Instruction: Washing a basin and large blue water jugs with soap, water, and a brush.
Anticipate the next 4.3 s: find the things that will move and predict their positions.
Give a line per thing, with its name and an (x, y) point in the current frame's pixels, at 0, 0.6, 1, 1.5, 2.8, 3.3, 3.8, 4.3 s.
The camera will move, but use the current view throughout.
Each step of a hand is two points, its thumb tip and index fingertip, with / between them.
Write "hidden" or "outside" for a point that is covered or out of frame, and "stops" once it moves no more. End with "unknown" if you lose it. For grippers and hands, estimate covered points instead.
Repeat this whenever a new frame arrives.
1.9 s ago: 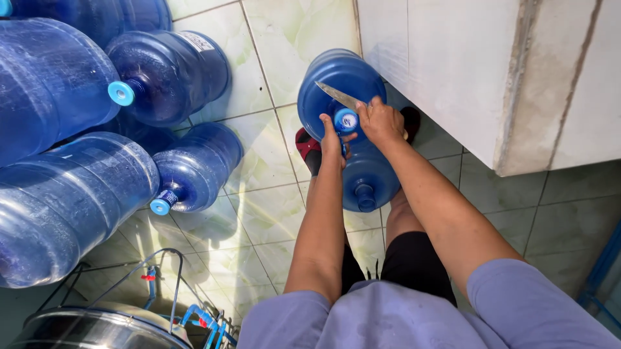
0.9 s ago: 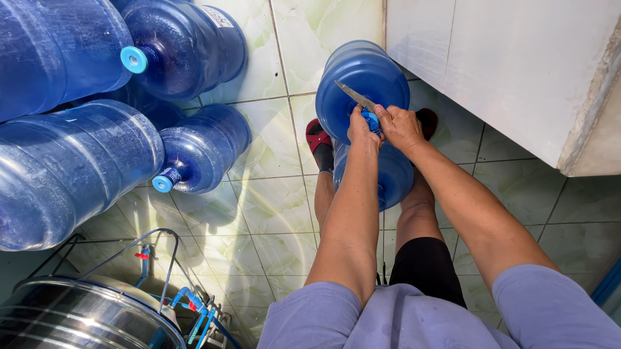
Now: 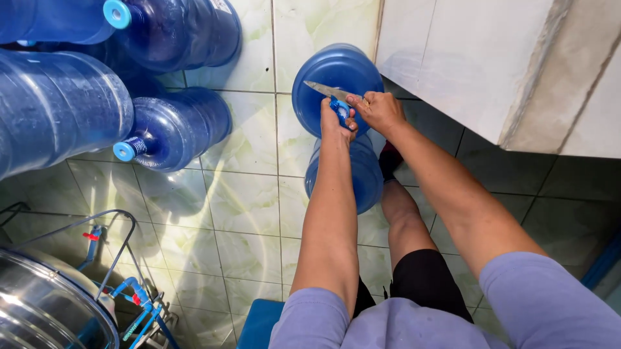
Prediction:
knife with orange handle: (340, 95) (320, 71) (375, 143) (381, 173) (345, 95) (378, 172) (617, 117) outside
blue plastic seal wrapper: hidden hidden (337, 76) (334, 80) (320, 90) (308, 95) (366, 75) (517, 25)
left hand: (327, 96)/(345, 102) (323, 65)/(338, 75) (333, 80)/(323, 76) (327, 85)/(322, 76) (318, 91)/(315, 84) (302, 89)/(303, 100) (533, 92)/(576, 46) (516, 4)/outside
right hand: (347, 98)/(367, 112) (336, 88)/(354, 100) (381, 132)/(372, 120) (377, 121)/(367, 116) (362, 112)/(366, 101) (389, 189)/(388, 161) (612, 184)/outside outside

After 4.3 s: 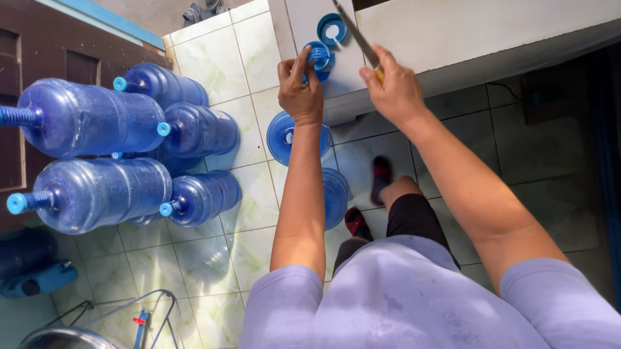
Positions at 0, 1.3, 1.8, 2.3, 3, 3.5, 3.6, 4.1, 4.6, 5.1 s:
knife with orange handle: (367, 50) hidden outside stops
blue jug cap: (318, 58) hidden hidden (342, 10) stops
blue water jug: (333, 197) (333, 197) (333, 197) (333, 197) (333, 197) (333, 197) (314, 218) (312, 235) outside outside
blue plastic seal wrapper: (312, 70) outside outside hidden hidden hidden hidden hidden hidden hidden
left hand: (308, 64)/(310, 47) outside outside outside (325, 176)/(327, 179) (323, 226)/(299, 230) (327, 225)/(305, 227) (320, 233)/(291, 238) unknown
right hand: (363, 67)/(376, 46) outside outside outside (342, 178)/(338, 177) (324, 221)/(311, 215) (325, 220)/(309, 218) (337, 237)/(318, 225) unknown

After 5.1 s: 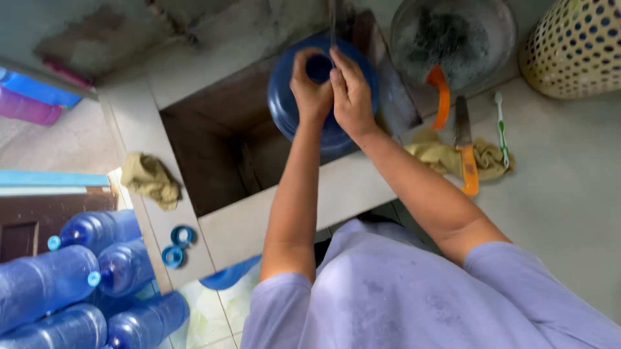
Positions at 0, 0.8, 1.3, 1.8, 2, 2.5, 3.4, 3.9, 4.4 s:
blue water jug: (322, 95) (306, 113) (303, 136) (319, 131) (325, 134) (312, 138) (302, 136) (322, 157) (316, 161)
steel wool scrubber: (441, 41) (311, 87) (273, 94) (294, 86) (304, 86) (296, 82) (288, 87) (263, 115) (263, 120)
left hand: (335, 67)/(316, 55) (296, 94)/(278, 87) (266, 117)/(254, 118) (290, 120)/(276, 114) (280, 117)/(266, 120) (285, 126)/(273, 117) (256, 127)/(249, 125) (245, 148)/(248, 154) (243, 155)/(246, 162)
right hand: (337, 73)/(334, 55) (332, 97)/(312, 74) (273, 102)/(274, 94) (284, 110)/(286, 109) (285, 106)/(284, 102) (282, 97)/(284, 94) (285, 115)/(280, 105) (257, 126)/(262, 120) (264, 123)/(268, 119)

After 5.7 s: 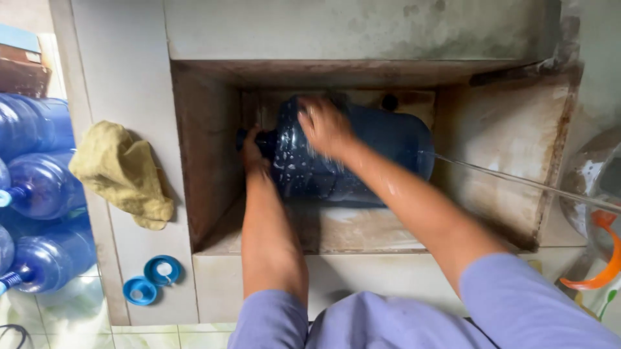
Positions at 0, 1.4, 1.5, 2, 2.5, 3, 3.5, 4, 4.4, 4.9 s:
blue water jug: (344, 153) (353, 145) (348, 140) (347, 152) (347, 151) (365, 150) (404, 160) (455, 168) (433, 168) (368, 159)
steel wool scrubber: (325, 103) (427, 105) (424, 103) (432, 116) (439, 127) (383, 96) (428, 136) outside outside (382, 80)
left hand: (256, 124)/(258, 131) (255, 119)/(259, 116) (251, 113)/(254, 112) (260, 130)/(270, 133) (256, 125)/(266, 128) (307, 119)/(296, 110) (360, 133)/(341, 125) (476, 171)/(460, 148) (449, 157)/(431, 130) (323, 118)/(304, 109)
right hand: (303, 112)/(304, 98) (418, 117)/(411, 115) (417, 123)/(410, 116) (416, 155)/(407, 154) (435, 116)/(427, 115) (356, 102)/(360, 89) (412, 150)/(417, 138) outside outside (353, 111)/(345, 91)

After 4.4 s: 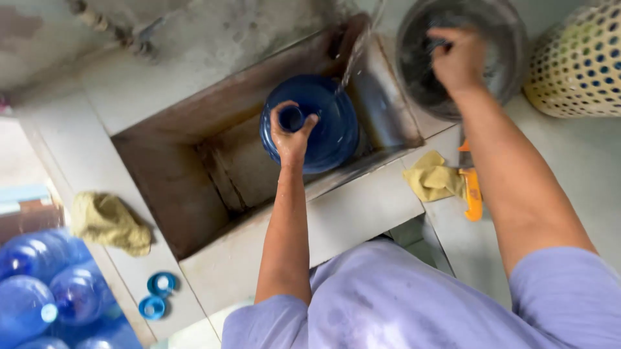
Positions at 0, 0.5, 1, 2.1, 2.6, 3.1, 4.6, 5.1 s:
blue water jug: (310, 124) (278, 145) (278, 136) (267, 128) (267, 128) (263, 135) (267, 142) (287, 151)
steel wool scrubber: (441, 39) (250, 89) (255, 97) (281, 81) (281, 83) (324, 95) (283, 102) (276, 104)
left hand: (313, 111)/(290, 101) (232, 133)/(218, 134) (230, 135)/(219, 137) (244, 123)/(226, 117) (242, 128)/(225, 122) (201, 136)/(196, 143) (215, 153)/(204, 146) (221, 154)/(219, 154)
right hand: (440, 47)/(428, 32) (245, 117)/(233, 109) (265, 121)/(248, 110) (278, 87)/(272, 73) (277, 98)/(273, 82) (306, 113)/(307, 101) (281, 101)/(282, 100) (264, 115)/(264, 109)

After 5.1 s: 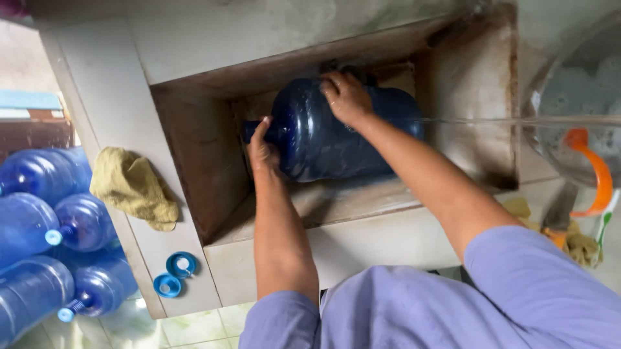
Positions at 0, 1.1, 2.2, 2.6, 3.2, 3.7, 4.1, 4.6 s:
blue water jug: (340, 131) (314, 125) (345, 121) (375, 146) (383, 155) (384, 149) (390, 160) (402, 124)
steel wool scrubber: (345, 76) (339, 67) (377, 66) (391, 73) (361, 88) (431, 116) (365, 93) (428, 56)
left hand: (266, 118)/(261, 116) (226, 124)/(223, 118) (293, 109)/(275, 97) (386, 120)/(364, 112) (400, 162)/(384, 144) (404, 160)/(392, 143) (405, 174)/(399, 149) (427, 132)/(417, 100)
right hand: (328, 85)/(328, 76) (322, 74)/(324, 70) (375, 74)/(368, 68) (380, 103)/(370, 92) (333, 104)/(322, 101) (428, 127)/(427, 115) (358, 96)/(350, 92) (424, 81)/(421, 67)

